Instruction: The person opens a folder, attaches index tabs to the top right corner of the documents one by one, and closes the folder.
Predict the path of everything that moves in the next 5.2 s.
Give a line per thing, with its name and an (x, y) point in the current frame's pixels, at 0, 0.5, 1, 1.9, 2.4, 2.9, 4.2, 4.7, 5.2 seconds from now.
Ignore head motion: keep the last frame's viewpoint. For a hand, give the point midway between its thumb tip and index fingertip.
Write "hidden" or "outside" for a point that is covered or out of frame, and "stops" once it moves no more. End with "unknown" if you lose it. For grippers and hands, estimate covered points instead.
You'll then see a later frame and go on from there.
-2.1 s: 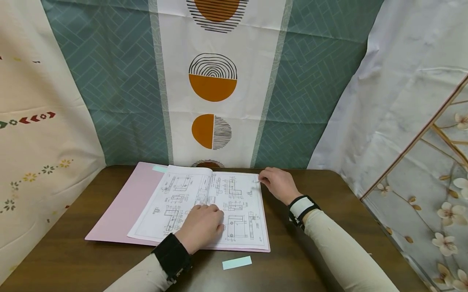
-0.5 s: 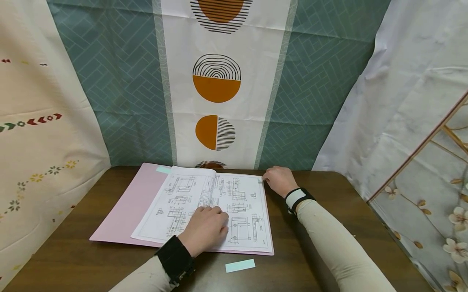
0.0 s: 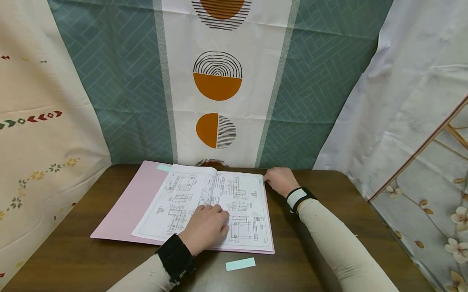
left hand: (225, 224) (225, 223) (226, 222) (259, 193) (259, 190) (257, 187) (256, 187) (254, 188) (241, 188)
right hand: (264, 180) (263, 181) (264, 182) (264, 182) (264, 182) (264, 182) (265, 183) (265, 183) (262, 191)

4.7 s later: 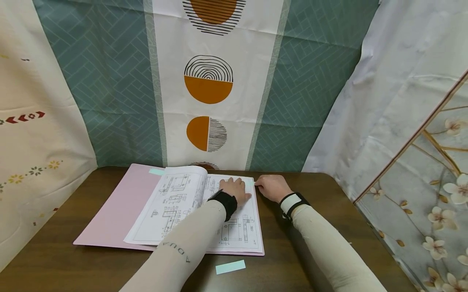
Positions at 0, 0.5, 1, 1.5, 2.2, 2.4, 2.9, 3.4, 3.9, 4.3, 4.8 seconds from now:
left hand: (244, 190) (232, 190) (215, 199) (182, 208) (144, 216) (137, 216) (114, 219) (100, 223) (86, 213) (84, 201) (100, 184)
right hand: (255, 186) (253, 193) (251, 209) (254, 221) (256, 221) (256, 226) (259, 240) (261, 244) stops

